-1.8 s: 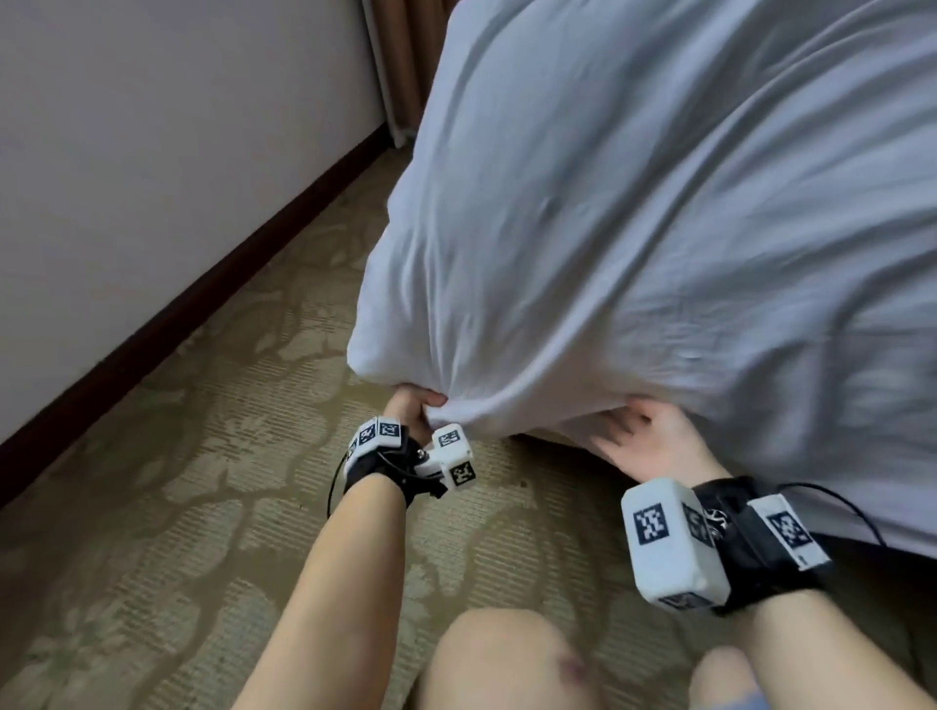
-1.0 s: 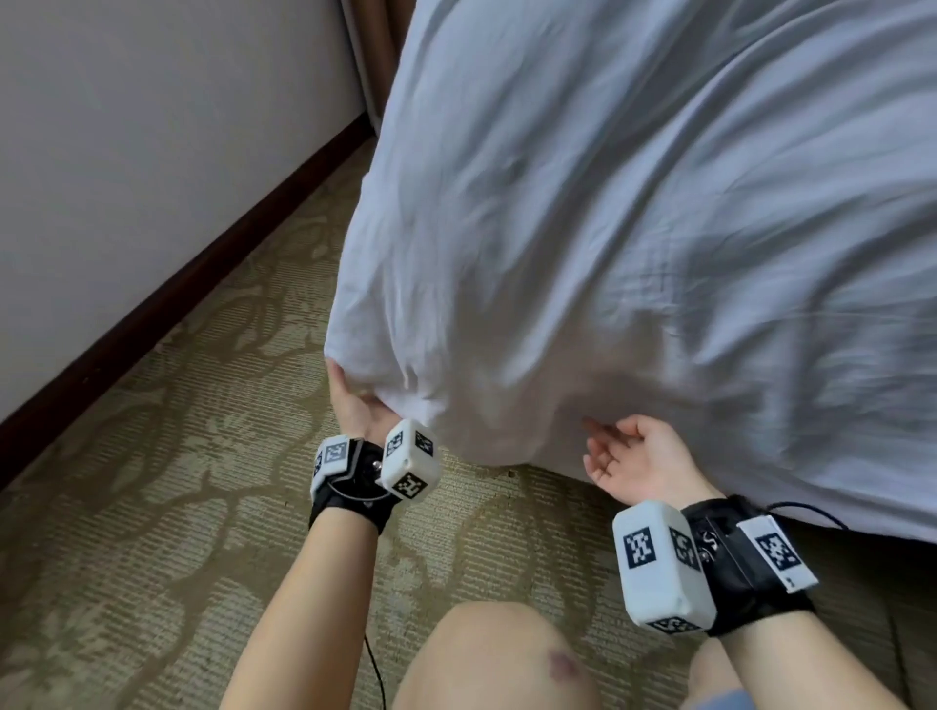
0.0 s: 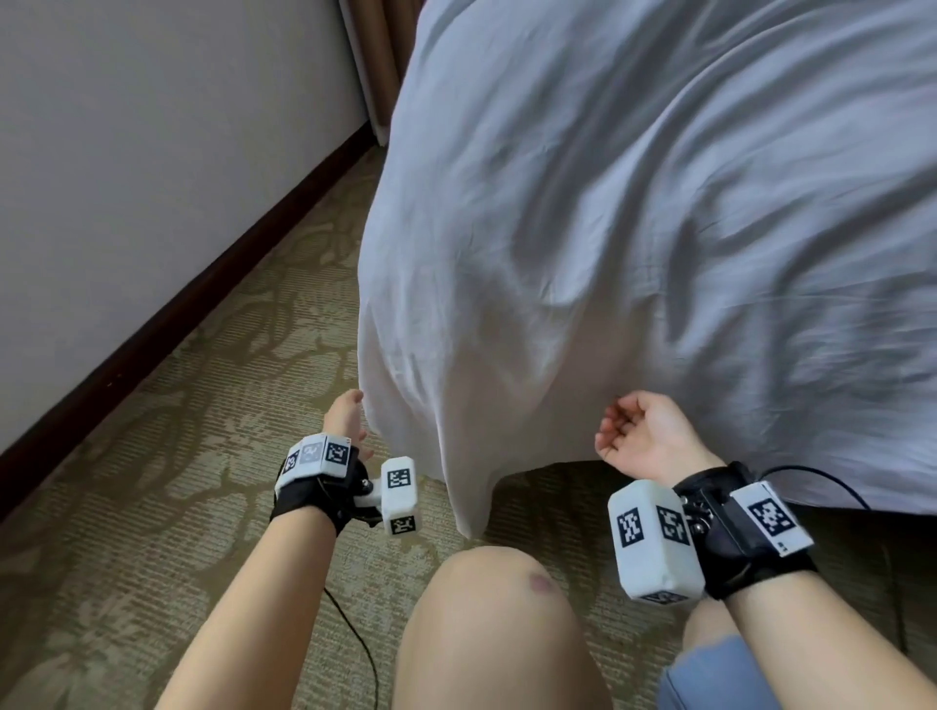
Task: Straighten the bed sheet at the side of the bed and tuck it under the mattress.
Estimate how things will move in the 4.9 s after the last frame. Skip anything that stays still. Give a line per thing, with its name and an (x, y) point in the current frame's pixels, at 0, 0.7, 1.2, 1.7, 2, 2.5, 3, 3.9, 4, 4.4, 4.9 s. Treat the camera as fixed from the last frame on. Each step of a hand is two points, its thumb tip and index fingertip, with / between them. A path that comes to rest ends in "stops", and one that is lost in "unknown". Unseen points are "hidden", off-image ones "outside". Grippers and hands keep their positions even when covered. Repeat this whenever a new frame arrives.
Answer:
white duvet: (644, 234) (615, 217) (625, 202) (608, 214) (652, 182) (934, 59) stops
left hand: (364, 388)/(356, 396) (413, 192)/(394, 199) (451, 178)/(401, 114) (343, 242)/(345, 225) (452, 146)/(445, 137) outside outside outside outside outside outside
right hand: (614, 408)/(614, 405) (531, 97)/(499, 5) outside (567, 67)/(574, 53) (587, 25)/(591, 19) outside outside outside outside outside outside

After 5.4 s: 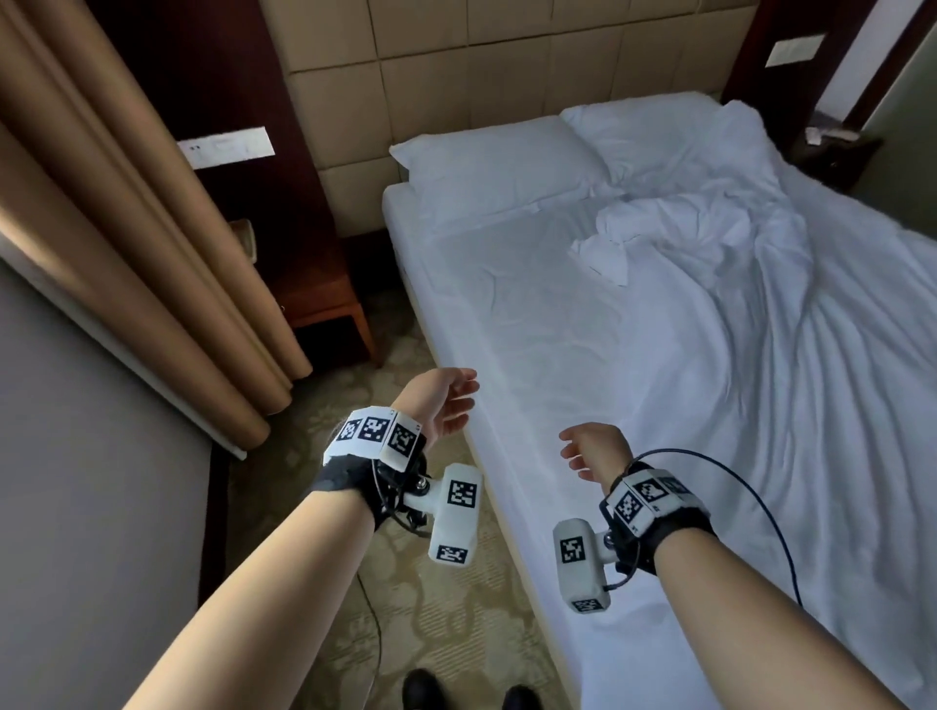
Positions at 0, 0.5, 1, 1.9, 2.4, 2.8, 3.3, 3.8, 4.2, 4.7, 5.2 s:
white duvet: (776, 366) (776, 366) (776, 366) (776, 366) (674, 216) (699, 249) (699, 247) (638, 190) (589, 182) (566, 140) (486, 54)
left hand: (462, 382)/(476, 374) (413, 277)/(418, 262) (454, 246)/(461, 234) (562, 179)/(564, 175) (567, 212)/(562, 221) (598, 238)/(594, 240) (584, 234)/(583, 243) (502, 211)/(498, 207) (466, 196)/(468, 206) (464, 76)/(455, 69) (395, 36)/(391, 30)
right hand: (569, 440)/(560, 441) (517, 320)/(505, 317) (575, 300)/(567, 297) (610, 214)/(602, 218) (607, 221)/(599, 214) (606, 254)/(600, 251) (592, 255)/(588, 253) (548, 225)/(560, 233) (468, 215)/(492, 200) (492, 118)/(494, 117) (417, 53)/(418, 56)

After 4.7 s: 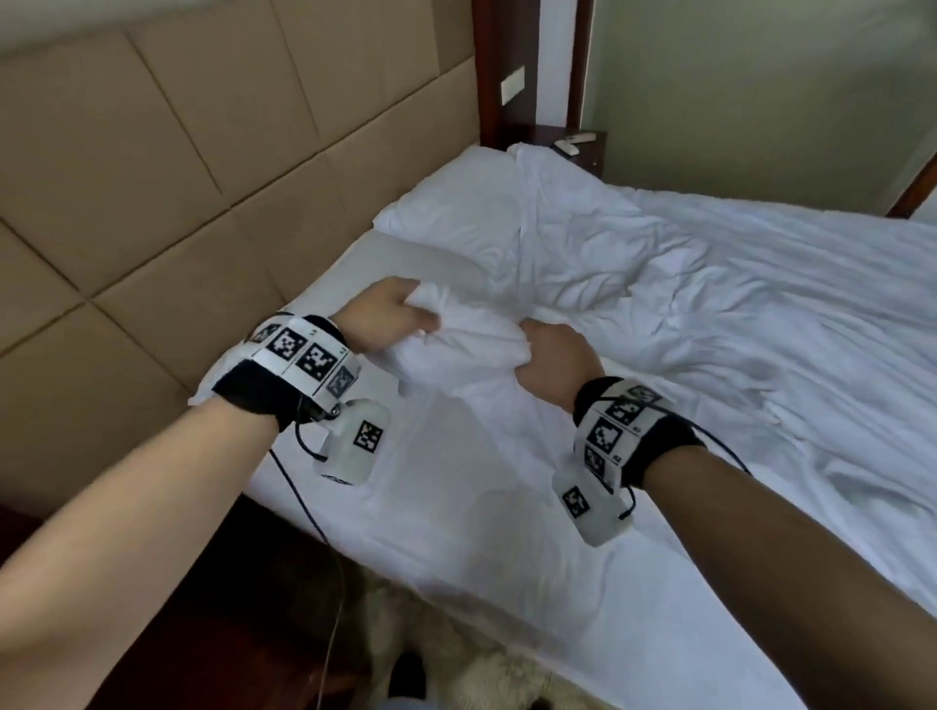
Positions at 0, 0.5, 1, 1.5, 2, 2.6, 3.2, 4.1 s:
white duvet: (717, 351) (507, 284) (443, 313) (351, 342) (334, 339) (362, 364) (362, 364) (480, 358)
left hand: (438, 323)/(430, 326) (201, 303)/(196, 304) (195, 380)/(206, 385) (37, 312)/(48, 320) (119, 463)/(110, 473) (144, 473)/(164, 473) (253, 375)/(265, 378) (348, 317)/(351, 327)
right hand: (520, 358)/(517, 354) (299, 323)/(299, 323) (331, 392)/(303, 376) (204, 233)/(208, 231) (203, 362)/(214, 371) (279, 386)/(283, 391) (364, 380)/(370, 386) (431, 416)/(427, 423)

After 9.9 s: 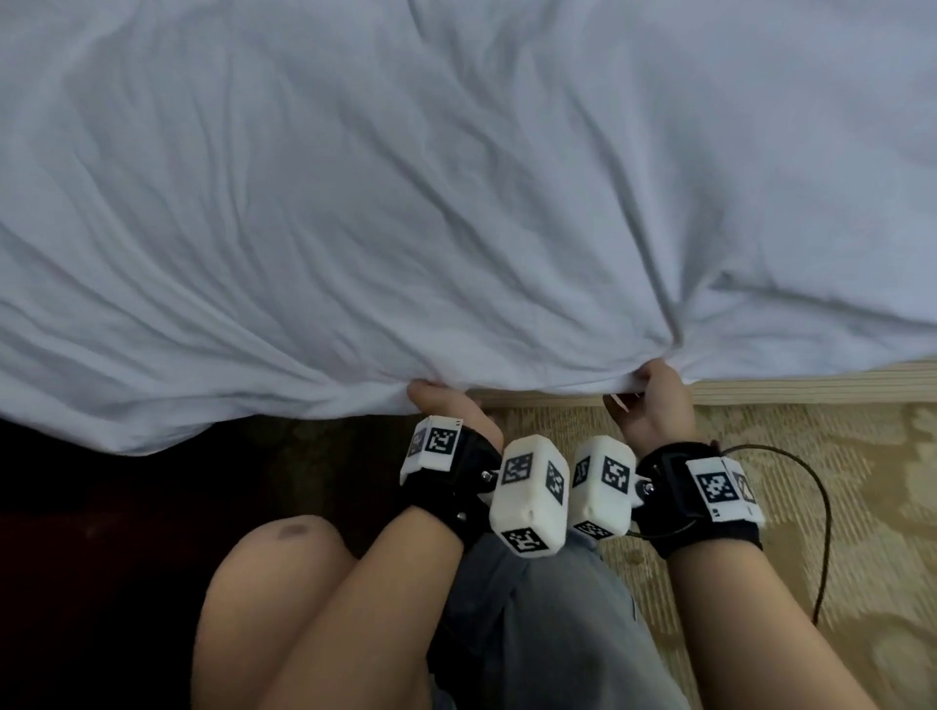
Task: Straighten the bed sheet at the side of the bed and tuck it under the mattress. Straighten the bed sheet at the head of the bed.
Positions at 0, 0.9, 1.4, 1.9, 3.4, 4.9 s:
white duvet: (483, 190) (717, 176) (719, 169) (665, 185) (576, 185) (576, 185)
left hand: (428, 371)/(462, 371) (673, 376)/(683, 368) (649, 377)/(662, 389) (639, 416)/(658, 415) (542, 431)/(557, 423) unknown
right hand: (627, 371)/(627, 361) outside (929, 403)/(935, 409) (828, 427)/(827, 417) (767, 418)/(770, 414) unknown

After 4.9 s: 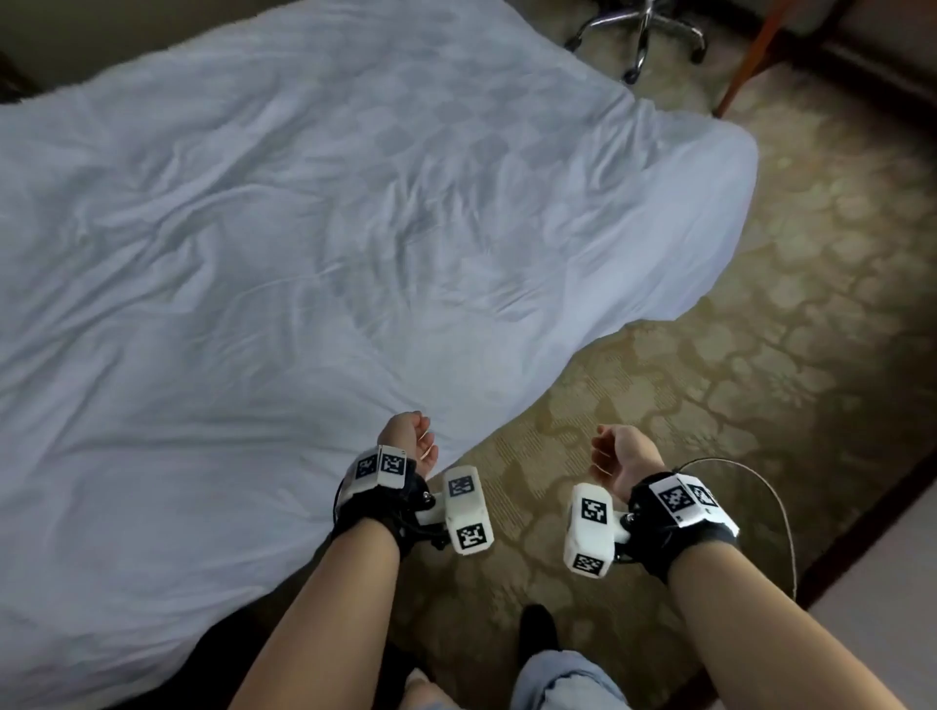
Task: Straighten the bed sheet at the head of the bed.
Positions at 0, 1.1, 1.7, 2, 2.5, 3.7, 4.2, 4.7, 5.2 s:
white duvet: (322, 278) (322, 278) (322, 278) (322, 278) (637, 236) (664, 225) (651, 198) (678, 199) (646, 189)
left hand: (420, 421)/(425, 416) (608, 219)/(602, 222) (664, 246)/(659, 240) (688, 234)/(676, 191) (685, 234)/(677, 225) (705, 203)/(727, 187) (676, 216)/(662, 211) (723, 168)/(708, 172) (687, 174)/(719, 160)
right hand: (601, 443)/(592, 430) (793, 222)/(789, 215) (777, 237)/(785, 232) (707, 263)/(700, 268) (684, 293)/(681, 295) (725, 206)/(715, 208) (767, 144)/(755, 145) (722, 176)/(732, 142) (739, 159)/(724, 136)

